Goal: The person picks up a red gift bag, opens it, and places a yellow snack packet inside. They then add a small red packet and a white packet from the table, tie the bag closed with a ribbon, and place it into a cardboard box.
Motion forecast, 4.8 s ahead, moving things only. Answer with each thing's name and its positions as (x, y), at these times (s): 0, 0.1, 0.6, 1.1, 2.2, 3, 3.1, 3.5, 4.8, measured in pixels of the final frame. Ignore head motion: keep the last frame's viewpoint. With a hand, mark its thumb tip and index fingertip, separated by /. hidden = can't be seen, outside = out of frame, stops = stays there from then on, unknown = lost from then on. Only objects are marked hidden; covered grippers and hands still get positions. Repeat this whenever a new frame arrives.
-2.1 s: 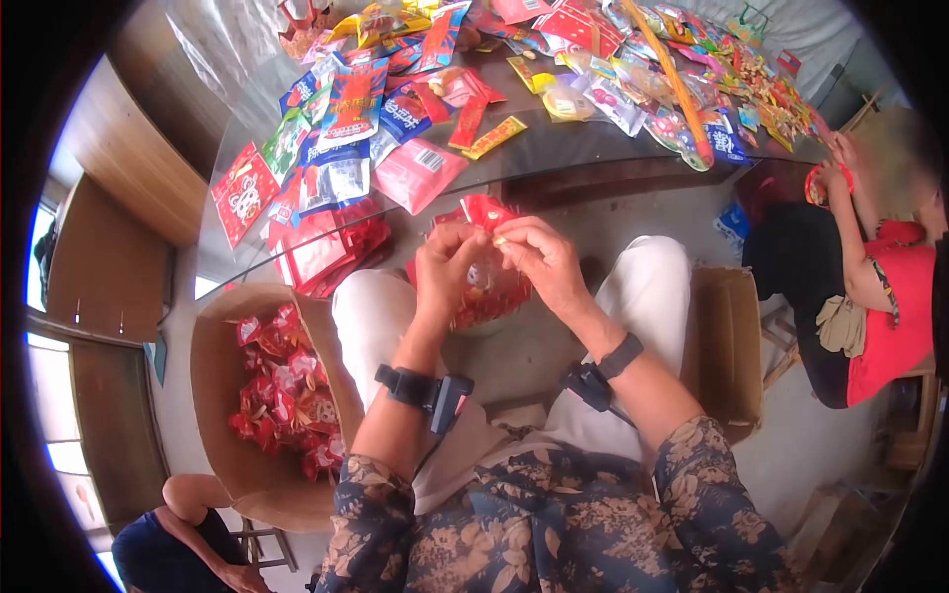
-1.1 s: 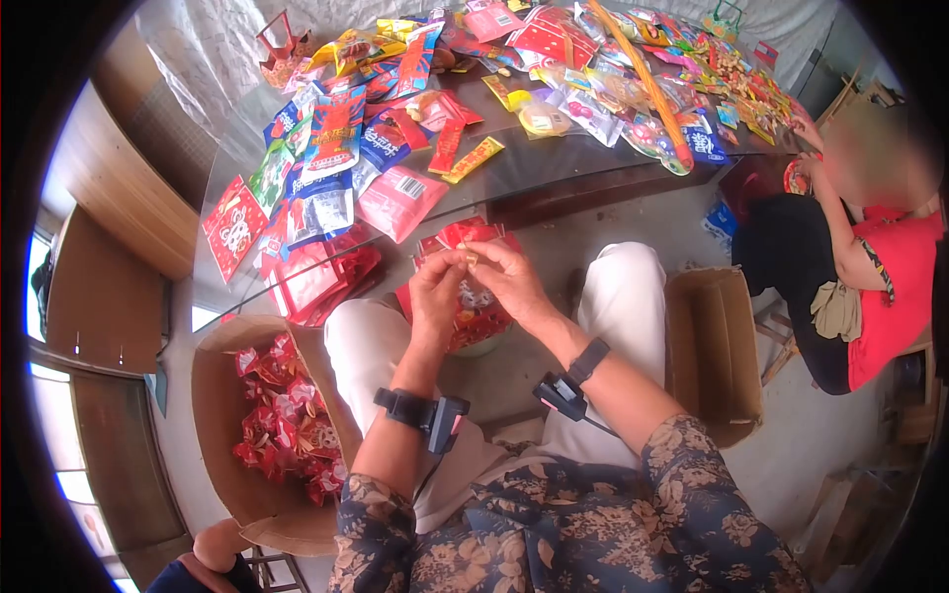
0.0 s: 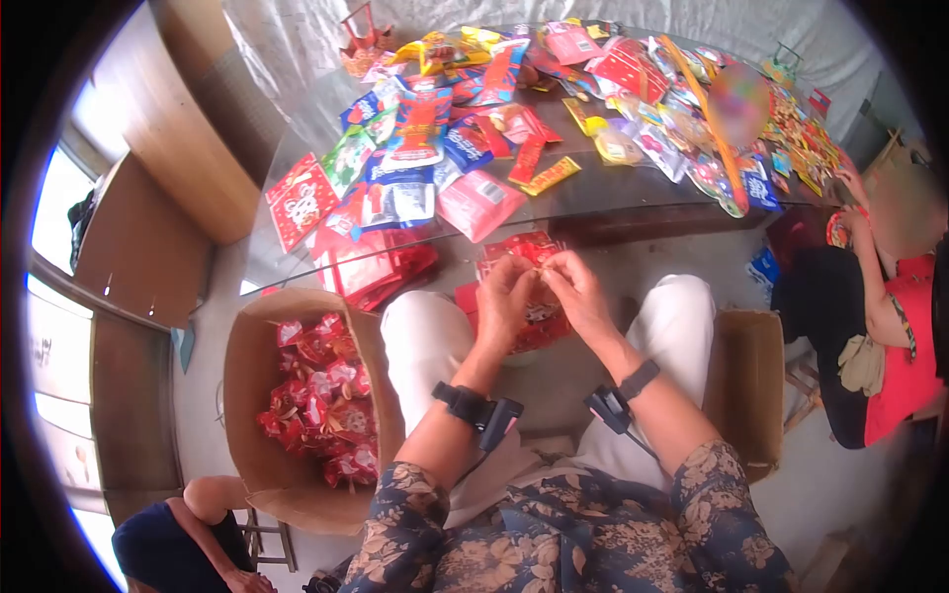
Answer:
gold ribbon: (537, 270) (540, 271) (543, 283) hidden (555, 264) (545, 276) (543, 277) (542, 285) (548, 289)
left hand: (532, 275)/(531, 270) (534, 274)/(533, 273) (539, 289)/(536, 281) (527, 289)/(533, 274) (534, 283)/(539, 281) (532, 276)/(534, 280) (531, 275)/(533, 278) (520, 268)/(523, 270) (545, 297)/(537, 293)
right hand: (546, 275)/(545, 270) (547, 274)/(545, 270) (546, 281)/(546, 275) (542, 288)/(548, 286) (551, 279)/(556, 277) (552, 288)/(555, 287) (551, 289)/(554, 287) (548, 295)/(553, 293) (556, 292)/(555, 302)

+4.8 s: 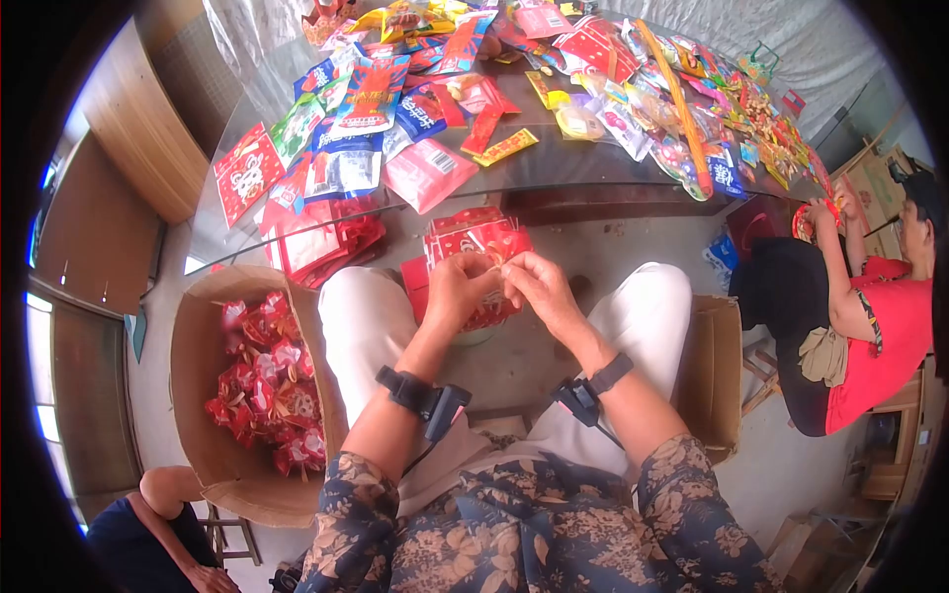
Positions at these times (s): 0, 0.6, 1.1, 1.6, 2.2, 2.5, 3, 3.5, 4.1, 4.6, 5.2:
left hand: (495, 274)/(487, 269) (487, 273)/(478, 271) (498, 261)/(486, 249) (487, 252)/(486, 253) (476, 246)/(476, 247) (480, 251)/(481, 252) (477, 249)/(479, 249) (473, 250)/(474, 250) (473, 247)/(473, 248) (469, 244)/(471, 247) (496, 265)/(489, 248)

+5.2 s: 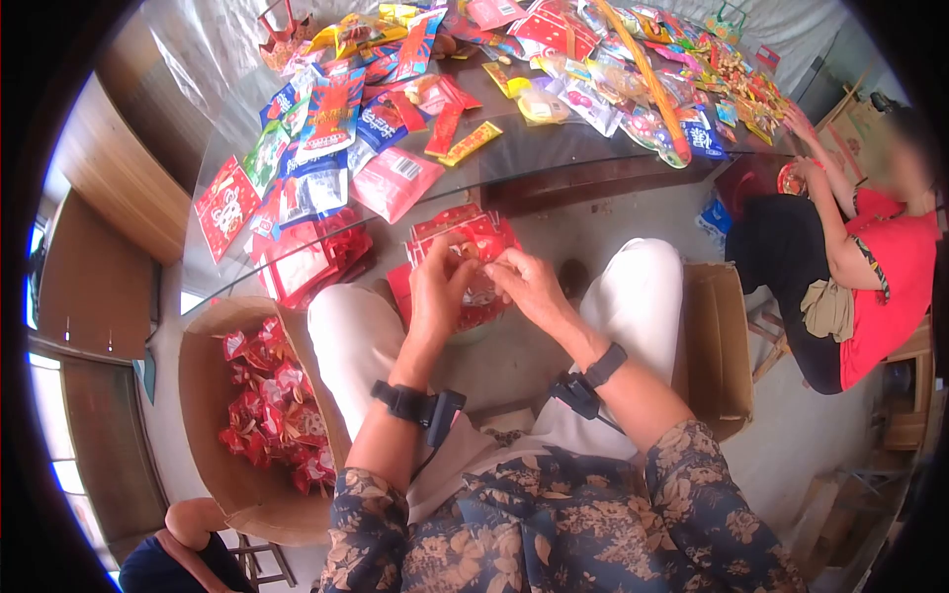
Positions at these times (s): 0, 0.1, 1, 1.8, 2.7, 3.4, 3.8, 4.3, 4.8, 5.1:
gold ribbon: (480, 264) (482, 265) (477, 271) (478, 276) (487, 307) (474, 268) (471, 265) (467, 272) (473, 260) (475, 265)
left hand: (473, 263)/(464, 247) (475, 264)/(467, 251) (452, 254)/(448, 258) (450, 254)/(444, 257) (466, 270)/(453, 273) (449, 276)/(450, 241) (449, 265)/(441, 238) (453, 270)/(443, 262) (449, 273)/(444, 260) (449, 259)/(441, 243)
right hand: (490, 268)/(493, 277) (490, 270)/(493, 279) (489, 274)/(497, 284) (491, 280)/(498, 291) (481, 272)/(492, 275) (508, 243)/(501, 241) (506, 242)/(497, 241) (477, 238)/(473, 240) (495, 230)/(492, 234) (495, 229)/(494, 235)

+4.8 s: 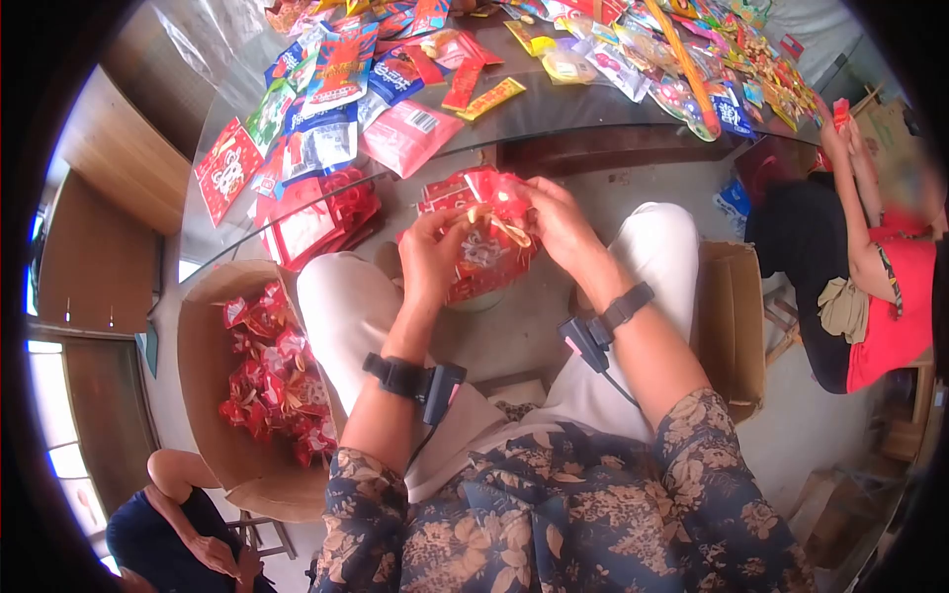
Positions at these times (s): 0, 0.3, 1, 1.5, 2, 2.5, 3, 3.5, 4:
gold ribbon: (491, 221) (494, 225) (470, 217) (481, 216) (494, 216) (495, 221) stops
left hand: (465, 234)/(459, 220) (467, 218)/(459, 200) (455, 212)/(459, 209) (471, 220)/(476, 216) (480, 224)/(482, 214) (478, 233)/(474, 231) (457, 230)/(456, 224) (466, 232)/(461, 227) (450, 223)/(450, 215)
right hand: (517, 190)/(513, 194) (516, 188)/(515, 195) (542, 179)/(527, 194) (502, 236)/(487, 228) (523, 213)/(531, 201) (525, 202)/(522, 203) (523, 205)/(520, 204) (516, 206)/(513, 205) (514, 206)/(513, 206)

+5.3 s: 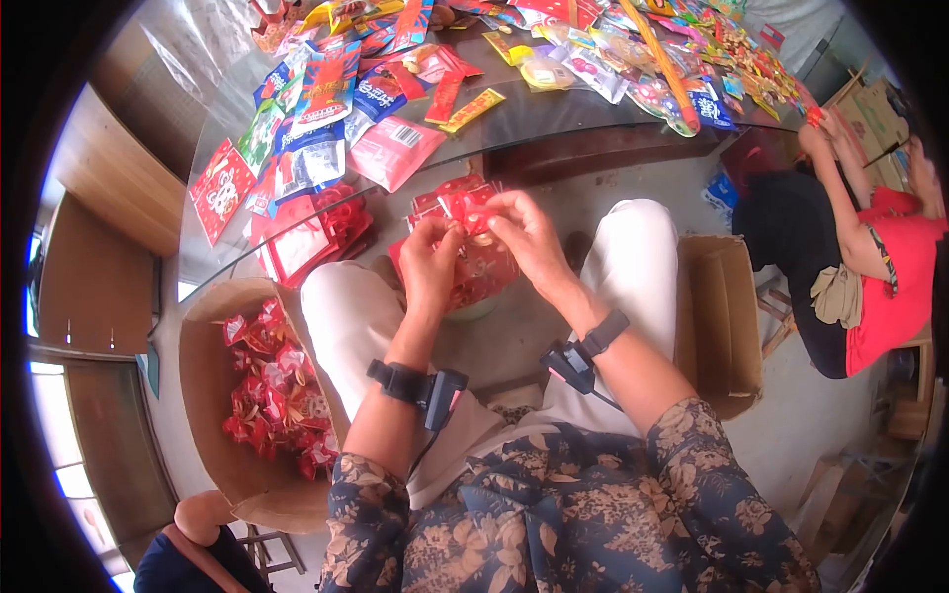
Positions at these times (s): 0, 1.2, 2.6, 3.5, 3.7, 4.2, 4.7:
filled red gift bag: (476, 245) (474, 244) (489, 252) (496, 261) (495, 265) (266, 308) (268, 413)
left hand: (458, 227)/(456, 232) (448, 224)/(450, 231) (469, 259)/(460, 258) (472, 270)/(466, 266) (468, 271)/(463, 262) (203, 339)/(183, 329) (235, 414)/(231, 412)
right hand: (491, 215)/(489, 207) (489, 244)/(493, 250) (507, 229)/(510, 228) (501, 227)/(503, 227) (512, 217)/(512, 218) (512, 214)/(510, 221) (496, 226)/(496, 236)

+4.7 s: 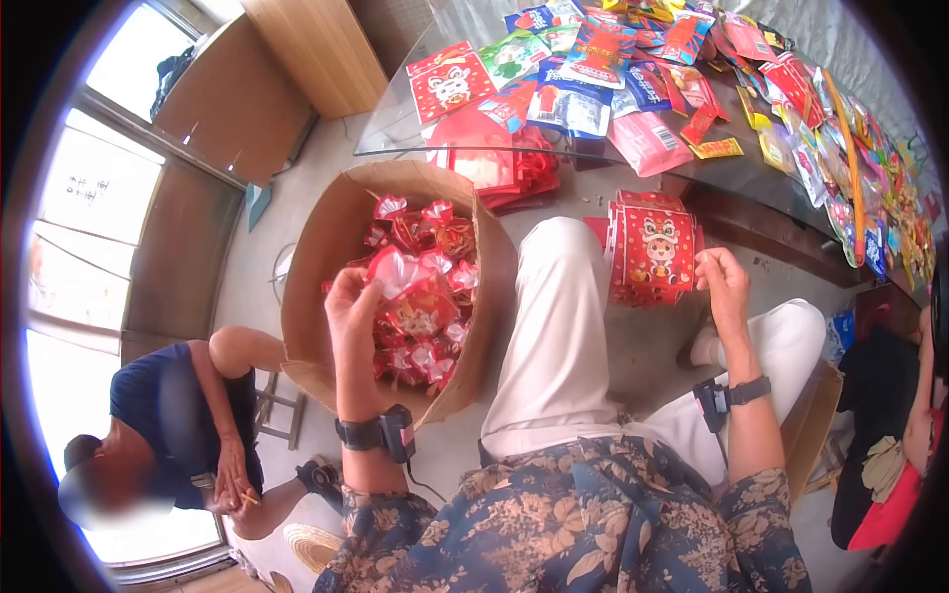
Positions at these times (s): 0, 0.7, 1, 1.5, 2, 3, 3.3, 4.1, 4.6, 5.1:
filled red gift bag: (414, 296) (424, 297) (430, 293) (434, 288) (441, 300) hidden hidden hidden hidden hidden
left hand: (377, 280)/(373, 276) (401, 283)/(398, 281) (412, 294)/(409, 291) (430, 293)/(425, 295) (444, 311)/(437, 308) (517, 168)/(511, 160) (673, 196)/(672, 186) (641, 230)/(623, 226) (631, 234)/(611, 225) (627, 223)/(618, 220)
right hand: (705, 254)/(698, 262) (684, 266)/(680, 273) (681, 271)/(679, 278) (678, 278)/(677, 284) (679, 277)/(675, 284) (770, 196)/(755, 205) (801, 215)/(786, 220) (792, 216)/(779, 225) (784, 217)/(771, 225) (781, 221)/(770, 230)

